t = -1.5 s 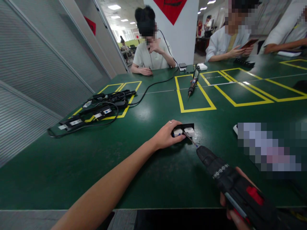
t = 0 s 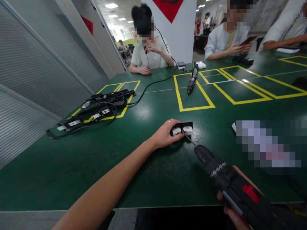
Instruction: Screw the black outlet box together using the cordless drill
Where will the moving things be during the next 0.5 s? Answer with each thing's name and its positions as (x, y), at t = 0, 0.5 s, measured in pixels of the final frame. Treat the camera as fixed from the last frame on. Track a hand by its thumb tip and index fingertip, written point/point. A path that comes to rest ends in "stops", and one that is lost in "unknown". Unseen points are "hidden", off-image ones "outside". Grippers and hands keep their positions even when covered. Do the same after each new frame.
right hand: (235, 198)/(226, 180) (229, 192)/(229, 168)

